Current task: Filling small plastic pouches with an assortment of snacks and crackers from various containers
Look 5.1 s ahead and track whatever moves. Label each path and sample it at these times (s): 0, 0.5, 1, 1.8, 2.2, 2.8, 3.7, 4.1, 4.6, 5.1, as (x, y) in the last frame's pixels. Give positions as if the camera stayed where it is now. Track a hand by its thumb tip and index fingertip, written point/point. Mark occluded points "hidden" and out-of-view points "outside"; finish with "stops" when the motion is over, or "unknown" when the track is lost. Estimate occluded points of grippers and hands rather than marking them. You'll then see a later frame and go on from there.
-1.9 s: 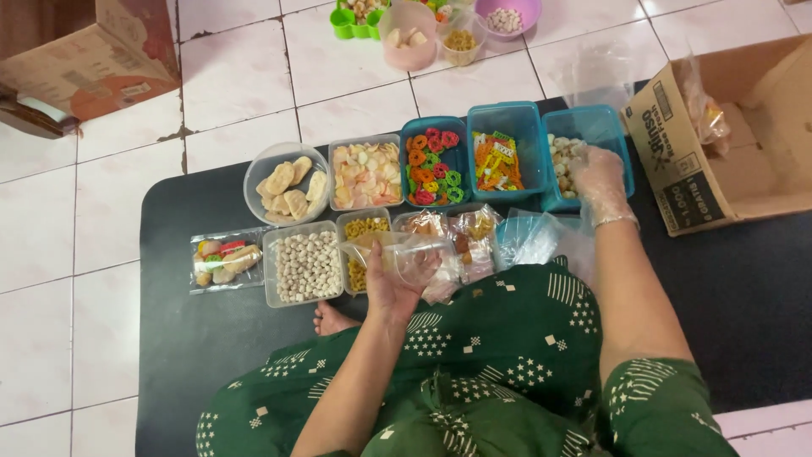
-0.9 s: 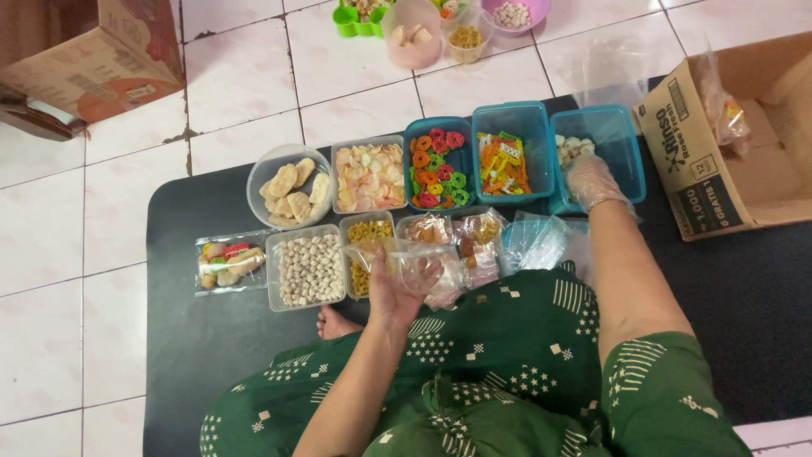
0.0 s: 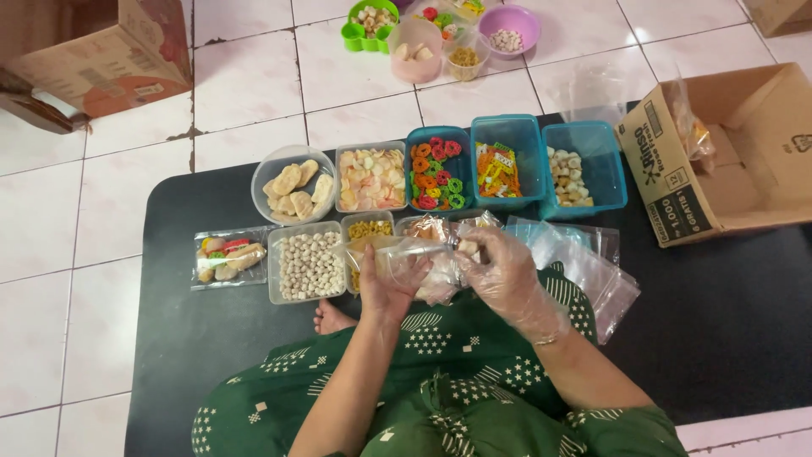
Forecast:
clear plastic pouch: (397, 260) (399, 262) (399, 263) (401, 260) (403, 262) (395, 260) (391, 259) (372, 269) (362, 269) (364, 282)
handful of small beige puffs: (468, 248) (447, 257) (418, 268) (406, 269) hidden hidden hidden hidden hidden (336, 291)
handful of small beige puffs: hidden hidden hidden hidden hidden hidden (531, 183) (380, 279) (355, 282) (333, 284)
left hand: (362, 238)/(399, 246) (364, 239)/(399, 251) (366, 240)/(397, 257) (371, 238)/(403, 251) (374, 238)/(405, 252) (365, 237)/(400, 251) (361, 239)/(400, 249) (337, 248)/(381, 248) (326, 256)/(375, 243) (318, 273)/(360, 278)
right hand: (452, 252)/(466, 234) (435, 259)/(442, 245) (435, 263)/(437, 254) (553, 200)/(558, 196) (573, 178)/(575, 174) (568, 175)/(580, 189) (514, 198)/(528, 193) (383, 289)/(383, 265) (364, 302)/(368, 290) (374, 260)/(390, 263)

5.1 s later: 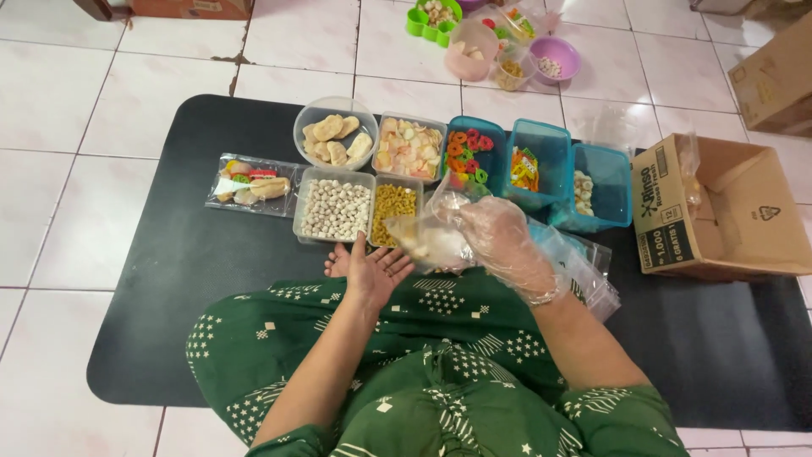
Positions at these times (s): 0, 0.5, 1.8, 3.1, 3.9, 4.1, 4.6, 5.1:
clear plastic pouch: (435, 234) (441, 207) (413, 246) (379, 219) (373, 212) (380, 212) (381, 212) (376, 207)
handful of small beige puffs: (406, 236) (395, 186) (366, 256) (350, 239) (340, 220) stops
handful of small beige puffs: (405, 228) (397, 176) (366, 251) hidden hidden hidden hidden hidden
left hand: (359, 228)/(383, 249) (350, 224)/(382, 241) (357, 212)/(358, 233) (332, 206)/(350, 220) (319, 198)/(343, 202) stops
right hand: (453, 215)/(464, 223) (475, 247)/(475, 240) (423, 265)/(422, 265) (482, 205)/(483, 204) (466, 189)/(476, 172) (472, 191)/(479, 185) (471, 163)/(478, 163) (402, 173)/(401, 165)

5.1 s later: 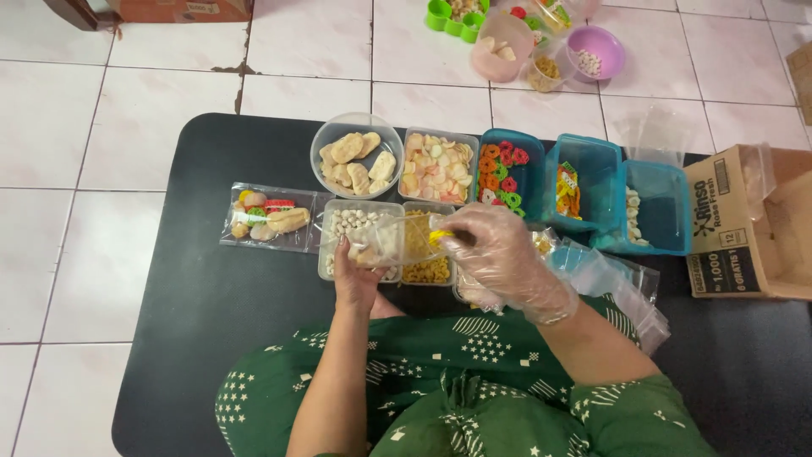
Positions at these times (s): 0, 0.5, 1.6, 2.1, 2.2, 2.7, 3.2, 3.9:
yellow ring cracker: (438, 236) (391, 247) (362, 254) (363, 253) (364, 254) (363, 251) (360, 247) (355, 249)
red ring cracker: hidden hidden hidden (485, 169) (469, 185) (391, 227) (381, 256) (377, 257)
right hand: (440, 235)/(439, 227) (406, 246)/(393, 232) (493, 202)/(502, 202) (475, 180)/(482, 170) (459, 191)/(466, 180) (389, 234)/(386, 212) (390, 247)/(381, 232) (498, 189)/(501, 197)

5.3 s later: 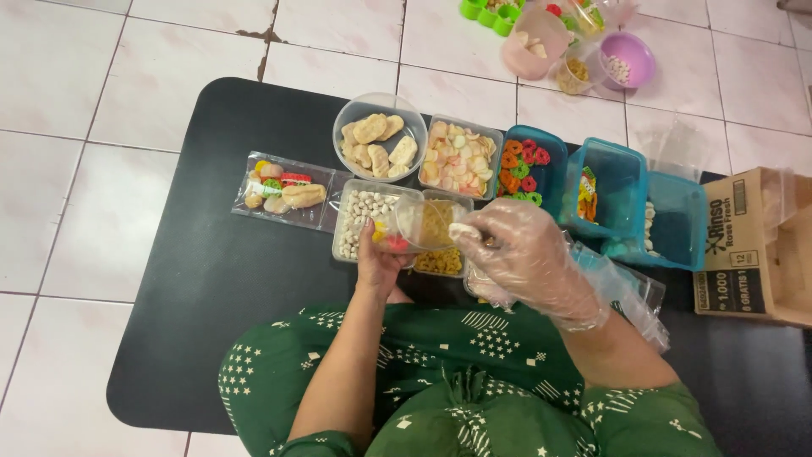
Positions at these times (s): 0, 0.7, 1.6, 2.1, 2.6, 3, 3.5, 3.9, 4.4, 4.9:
clear plastic pouch: (419, 225) (421, 228) (423, 236) (428, 242) (428, 246) (432, 254) (441, 258) (441, 260) stops
white ring cracker: (464, 232) hidden hidden (485, 246) (407, 249) stops
left hand: (365, 219)/(391, 221) (365, 220)/(390, 220) (368, 223)/(393, 224) (373, 222)/(396, 223) (374, 224)/(398, 222) (378, 226)/(401, 224) stops
right hand: (452, 233)/(460, 228) (476, 238)/(479, 233) (442, 302)/(450, 306) (477, 252)/(484, 246) (531, 192)/(535, 193) (590, 182)/(595, 181) (590, 190)/(596, 182) (542, 171)/(541, 168) (521, 200)/(524, 197) (509, 179)/(513, 158)

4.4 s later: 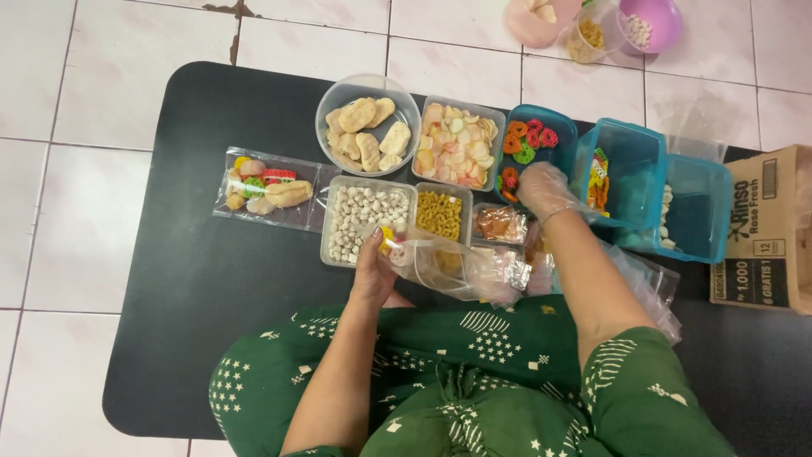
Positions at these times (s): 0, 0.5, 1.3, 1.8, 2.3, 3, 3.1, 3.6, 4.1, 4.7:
clear plastic pouch: (441, 265) (441, 268) (446, 267) (436, 248) (435, 246) (434, 257) (435, 256) (437, 256) (438, 252) (454, 249)
yellow ring cracker: (387, 236) (386, 239) (390, 237) (384, 237) (381, 238) (388, 241) (388, 240) (386, 244) (388, 250) (403, 239)
orange ring cracker: hidden hidden (517, 162) (506, 257) (517, 298) (477, 280) (469, 275) (401, 250) (403, 254) (423, 251)
left hand: (376, 229)/(395, 227) (375, 231)/(392, 230) (380, 229)/(397, 229) (370, 224)/(395, 220) (365, 225)/(394, 222) (376, 226)/(398, 225) (375, 227)/(398, 226) (377, 227)/(394, 226) (380, 227)/(391, 227) (395, 234)/(402, 240)
right hand: (526, 188)/(528, 184) (512, 167)/(517, 144) (515, 171)/(526, 148) (497, 261)/(508, 255) (503, 296)/(515, 295) (469, 278)/(482, 270) (468, 278)/(477, 265) (464, 295)/(473, 271) (463, 281)/(468, 275) (492, 284)/(495, 289)

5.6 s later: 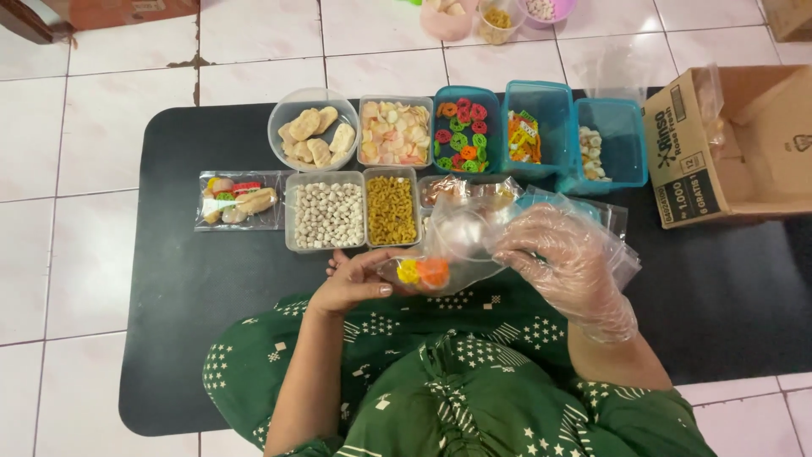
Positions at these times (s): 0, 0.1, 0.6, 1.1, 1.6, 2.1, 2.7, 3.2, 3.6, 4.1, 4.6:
clear plastic pouch: (450, 248) (453, 247) (473, 240) (494, 251) (489, 253) (489, 242) (454, 235) (419, 199) (370, 169) (319, 143) (303, 138)
handful of small beige puffs: hidden hidden (428, 285) (451, 299) (441, 297) (437, 297) (404, 277) (365, 242) (330, 218) (293, 199) (286, 195)
handful of small beige puffs: hidden hidden hidden hidden (437, 263) (433, 267) (403, 251) (365, 216) (326, 195) (283, 180) (274, 177)
yellow ring cracker: (409, 270) (411, 270) (419, 260) (429, 268) (410, 270) (414, 264) (382, 243) (342, 209) (305, 190) (263, 179) (253, 180)
red ring cracker: (407, 246) (413, 250) (441, 273) (460, 285) (475, 271) (459, 278) (425, 263) (385, 228) (347, 203) (305, 182) (296, 176)
white ring cracker: hidden hidden (443, 262) (469, 279) (498, 263) (487, 264) (449, 245) (408, 210) (365, 183) (317, 161) (309, 152)
orange ring cracker: (433, 272) (437, 272) (455, 254) (491, 283) (480, 300) (472, 292) (436, 275) (395, 238) (358, 211) (317, 186) (310, 180)
left hand: (388, 294)/(407, 256) (399, 285)/(405, 252) (383, 238)/(388, 239) (429, 274)/(430, 254) (432, 285)/(426, 268) (422, 270)/(429, 262) (381, 241)/(393, 230) (343, 215)/(360, 199) (309, 193)/(326, 179) (262, 181)/(280, 168) (254, 191)/(257, 159)
right hand: (495, 253)/(496, 250) (506, 253)/(505, 252) (533, 266)/(531, 267) (568, 291)/(570, 291) (567, 285)/(569, 285) (564, 261)/(564, 260) (522, 261)/(521, 250) (542, 212)/(549, 196) (504, 191)/(507, 185) (430, 178)/(432, 170) (351, 177)/(348, 174)

